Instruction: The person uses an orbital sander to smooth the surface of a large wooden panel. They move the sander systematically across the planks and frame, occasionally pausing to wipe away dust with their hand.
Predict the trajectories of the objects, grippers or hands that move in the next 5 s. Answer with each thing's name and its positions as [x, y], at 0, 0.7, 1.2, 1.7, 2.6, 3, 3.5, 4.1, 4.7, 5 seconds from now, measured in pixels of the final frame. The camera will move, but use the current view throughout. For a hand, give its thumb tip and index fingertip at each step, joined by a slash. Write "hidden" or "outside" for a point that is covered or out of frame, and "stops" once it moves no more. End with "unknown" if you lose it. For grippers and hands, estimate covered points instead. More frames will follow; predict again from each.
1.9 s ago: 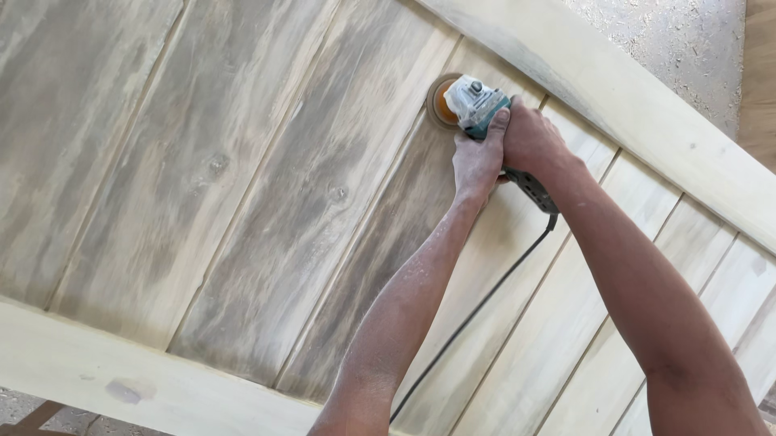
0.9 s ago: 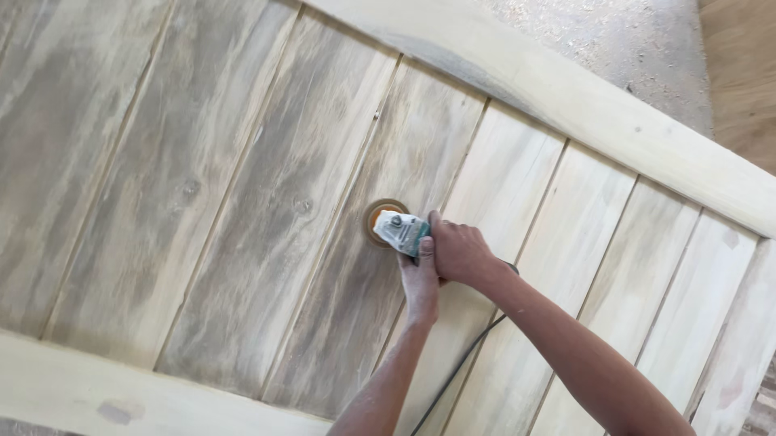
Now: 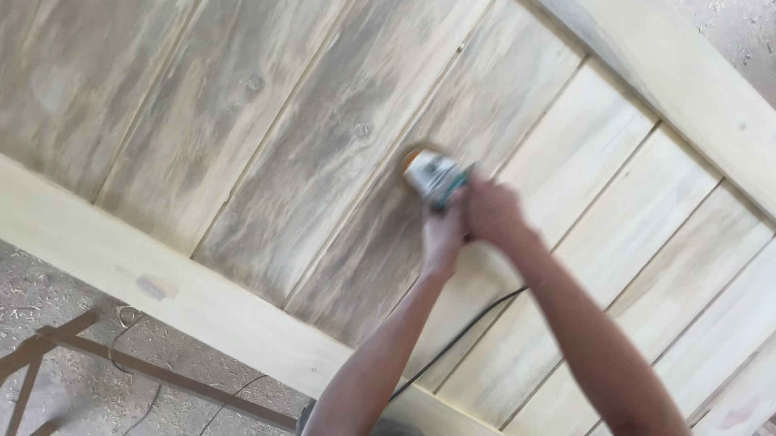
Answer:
teal corded sander with orange disc: [447, 188] [478, 164] [550, 62] [424, 252] [592, 68] [497, 196] [466, 252] [568, 126] [542, 192] [520, 233]
left hand: [459, 195]/[454, 191] [492, 165]/[469, 159] [572, 59]/[529, 85] [439, 255]/[430, 242] [615, 69]/[564, 91] [509, 200]/[497, 195] [475, 262]/[463, 249] [592, 129]/[543, 132] [565, 197]/[530, 185] [540, 242]/[504, 225]
right hand: [461, 195]/[475, 178] [491, 189]/[504, 160] [548, 84]/[583, 59] [445, 258]/[455, 238] [586, 96]/[617, 75] [509, 215]/[526, 182] [486, 265]/[493, 247] [574, 156]/[589, 133] [550, 220]/[571, 186] [536, 250]/[548, 237]

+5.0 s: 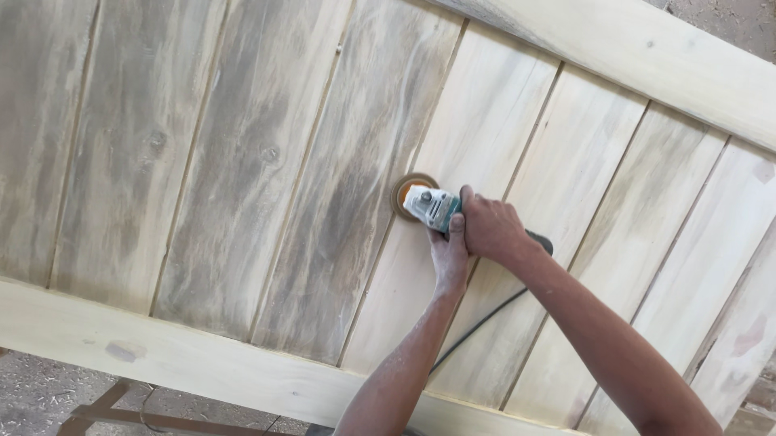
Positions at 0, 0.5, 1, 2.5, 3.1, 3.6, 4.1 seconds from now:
teal corded sander with orange disc: [445, 212] [476, 134] [444, 204] [452, 58] [376, 251] [398, 112] [441, 96]
left hand: [458, 216]/[436, 207] [484, 140]/[461, 145] [457, 203]/[442, 194] [461, 50]/[444, 78] [385, 251]/[386, 242] [404, 112]/[394, 120] [444, 90]/[424, 113]
right hand: [463, 225]/[471, 209] [484, 156]/[498, 139] [464, 205]/[469, 191] [461, 84]/[481, 55] [396, 252]/[403, 230] [410, 128]/[422, 91] [438, 118]/[461, 91]

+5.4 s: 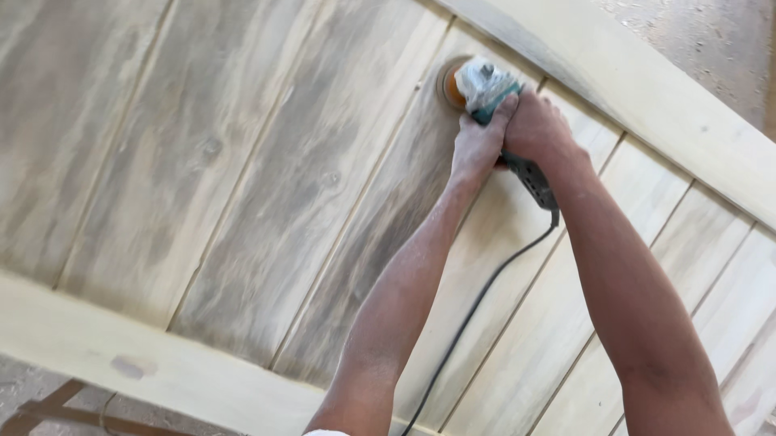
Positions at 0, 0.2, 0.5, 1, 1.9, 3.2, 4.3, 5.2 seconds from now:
teal corded sander with orange disc: [497, 99] [430, 210] [369, 372] [430, 269] outside outside [495, 420] [483, 379]
left hand: [507, 102]/[477, 121] [435, 225]/[423, 220] [376, 379]/[377, 355] [436, 280]/[425, 267] outside/[411, 424] outside [509, 432]/[483, 408] [498, 400]/[475, 382]
right hand: [491, 130]/[512, 115] [438, 233]/[452, 212] [389, 374]/[390, 351] [433, 289]/[449, 261] outside outside [508, 427]/[515, 413] [495, 389]/[504, 366]

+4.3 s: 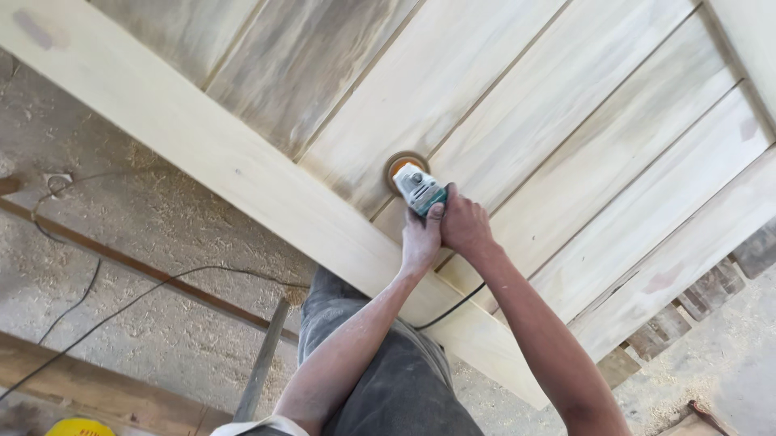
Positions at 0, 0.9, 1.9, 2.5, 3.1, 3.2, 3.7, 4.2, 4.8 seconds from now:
teal corded sander with orange disc: [429, 201] [429, 159] [460, 99] [399, 188] [509, 63] [515, 57] [383, 199] [461, 88] [360, 173]
left hand: [440, 202]/[421, 199] [438, 166]/[420, 169] [466, 100]/[452, 112] [410, 191]/[394, 187] [520, 62]/[485, 83] [522, 53]/[485, 76] [392, 198]/[378, 199] [470, 86]/[451, 105] [370, 174]/[361, 175]
right hand: [440, 207]/[451, 198] [438, 174]/[454, 155] [460, 115]/[476, 100] [413, 194]/[422, 181] [494, 83]/[515, 61] [492, 72]/[512, 56] [398, 200]/[407, 191] [462, 107]/[479, 86] [375, 182]/[384, 168]

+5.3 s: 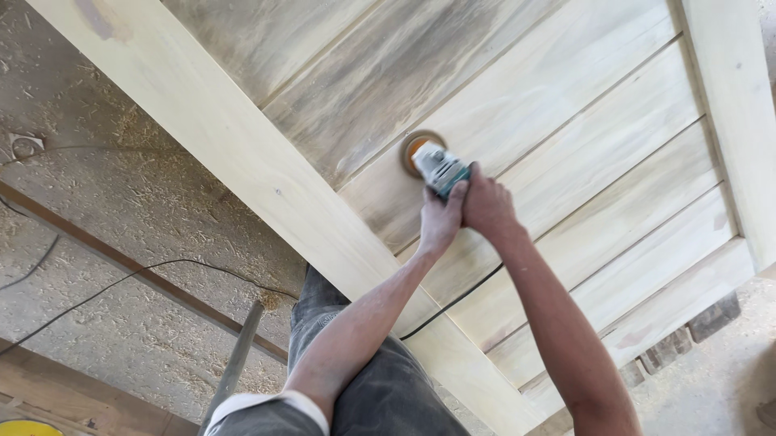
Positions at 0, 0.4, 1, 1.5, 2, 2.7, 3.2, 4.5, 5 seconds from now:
teal corded sander with orange disc: [450, 179] [442, 180] [400, 209] [521, 121] [607, 78] [433, 245] [542, 140] [565, 102] [446, 215]
left hand: [463, 181]/[440, 178] [454, 183]/[432, 184] [415, 212]/[396, 204] [540, 119]/[504, 133] [626, 77]/[567, 91] [435, 266]/[430, 263] [392, 226]/[381, 190] [423, 205]/[421, 172] [468, 216]/[458, 210]
right hand: [460, 190]/[472, 176] [451, 191]/[464, 175] [417, 219]/[427, 205] [527, 137]/[541, 121] [585, 90]/[598, 83] [432, 257]/[453, 238] [517, 157]/[535, 152] [538, 124]/[554, 123] [456, 229]/[473, 214]

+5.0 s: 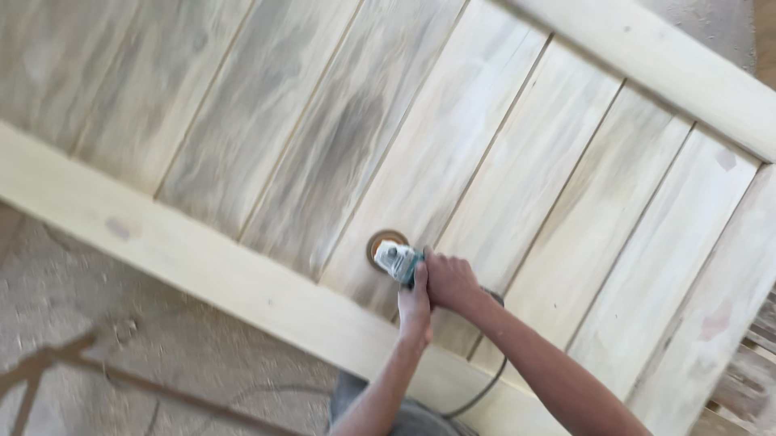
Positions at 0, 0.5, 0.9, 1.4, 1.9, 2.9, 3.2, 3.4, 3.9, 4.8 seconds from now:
teal corded sander with orange disc: [409, 268] [497, 84] [490, 9] [541, 35] [553, 86] [543, 84] [503, 134] [472, 195] [469, 190] [470, 166]
left hand: [421, 262]/[423, 259] [513, 81]/[498, 105] outside/[493, 41] [559, 27]/[542, 58] [573, 80]/[549, 100] [565, 75]/[539, 99] [519, 131]/[497, 153] [486, 194]/[468, 202] [486, 187]/[467, 192] [486, 162]/[472, 170]
right hand: [423, 277]/[435, 257] [496, 105]/[513, 101] [495, 24]/[507, 29] [545, 53]/[551, 58] [554, 102]/[564, 101] [543, 98]/[558, 94] [504, 149]/[519, 145] [477, 209]/[492, 198] [483, 205]/[494, 191] [482, 183]/[493, 163]

